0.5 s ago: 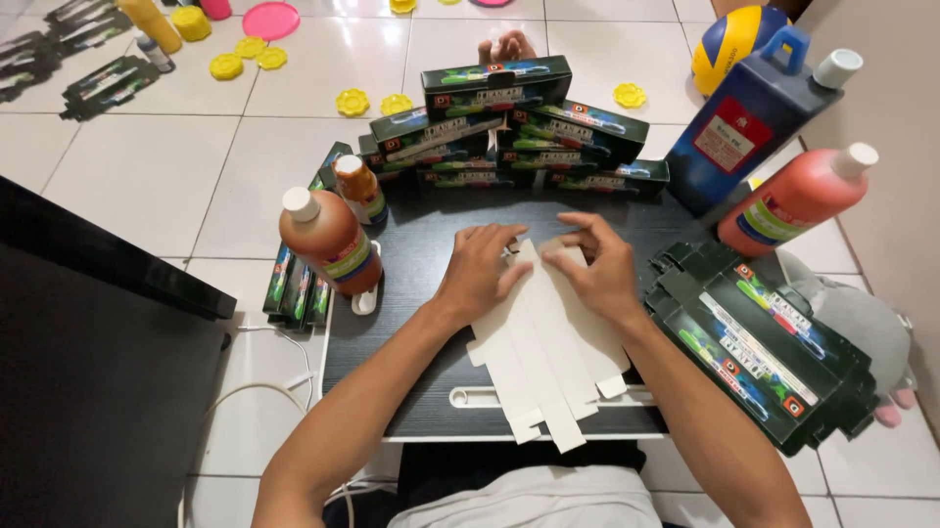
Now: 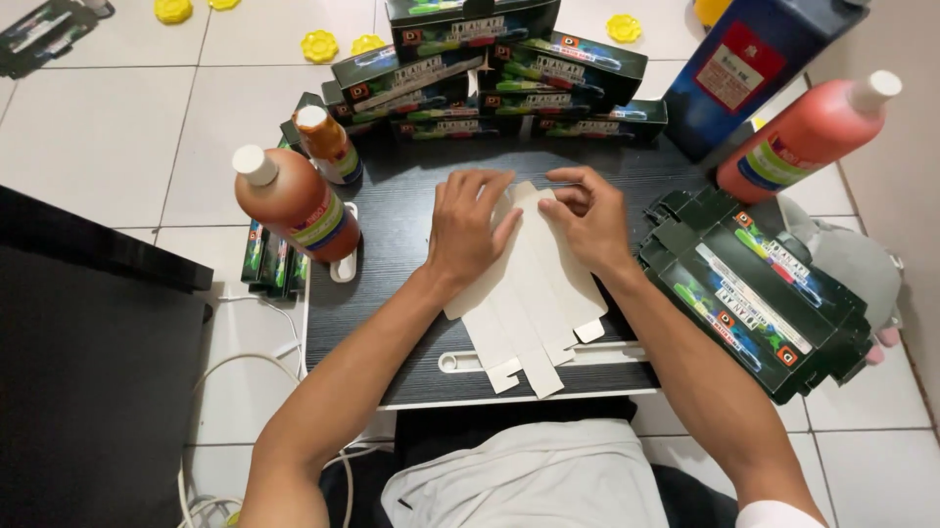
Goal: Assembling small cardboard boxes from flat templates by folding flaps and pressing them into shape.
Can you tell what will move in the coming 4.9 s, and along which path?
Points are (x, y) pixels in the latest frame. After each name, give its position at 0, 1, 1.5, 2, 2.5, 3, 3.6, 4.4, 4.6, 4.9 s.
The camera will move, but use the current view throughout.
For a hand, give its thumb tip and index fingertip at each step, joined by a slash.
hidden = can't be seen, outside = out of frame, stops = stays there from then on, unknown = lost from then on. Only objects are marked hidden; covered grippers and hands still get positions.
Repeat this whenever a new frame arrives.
flat cardboard box template, white inside: (526, 289) (524, 300) (520, 297) (524, 296) (525, 305) (523, 303) (504, 303) (519, 294) (526, 257) (556, 208)
left hand: (519, 209)/(514, 176) (525, 219)/(516, 216) (523, 211)/(523, 209) (521, 207)/(515, 206) (524, 219)/(517, 224) (518, 219)/(516, 224) (514, 222)/(513, 226) (522, 209)/(519, 180) (503, 192)/(471, 142) (502, 216)/(486, 182)
right hand: (543, 204)/(550, 175) (537, 207)/(540, 189) (541, 203)/(541, 178) (536, 207)/(540, 179) (528, 212)/(534, 205) (531, 213)/(539, 203) (524, 219)/(532, 216) (540, 205)/(550, 174) (572, 181)/(576, 161) (641, 146)/(651, 144)

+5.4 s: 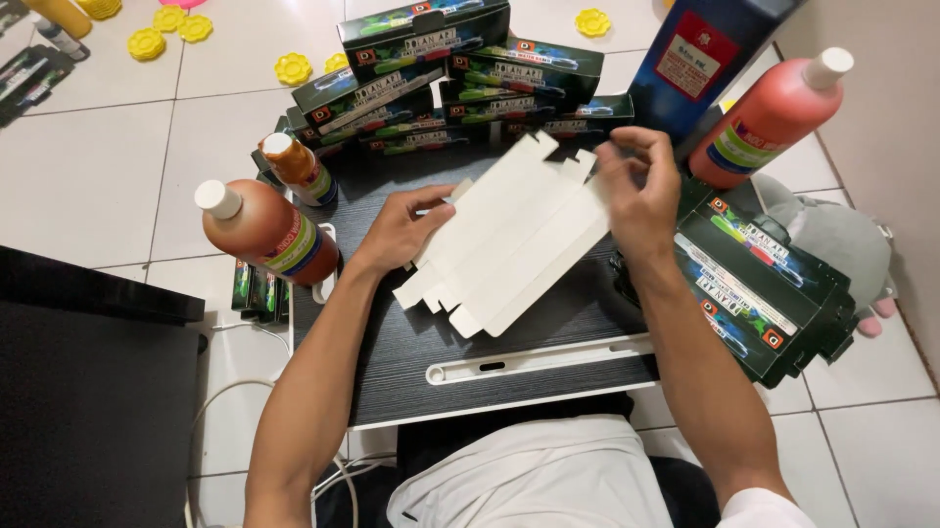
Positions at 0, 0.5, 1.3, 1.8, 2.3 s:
flat cardboard box template, white inside: (508, 235) (497, 307) (491, 312) (485, 302) (491, 310)
left hand: (450, 207)/(458, 184) (473, 246)/(482, 229) (477, 227)/(473, 214) (490, 223)/(483, 217) (487, 227)/(482, 231)
right hand: (600, 144)/(612, 131) (510, 266)/(507, 238) (502, 232)/(502, 213) (515, 214)/(509, 209) (507, 219)/(503, 222)

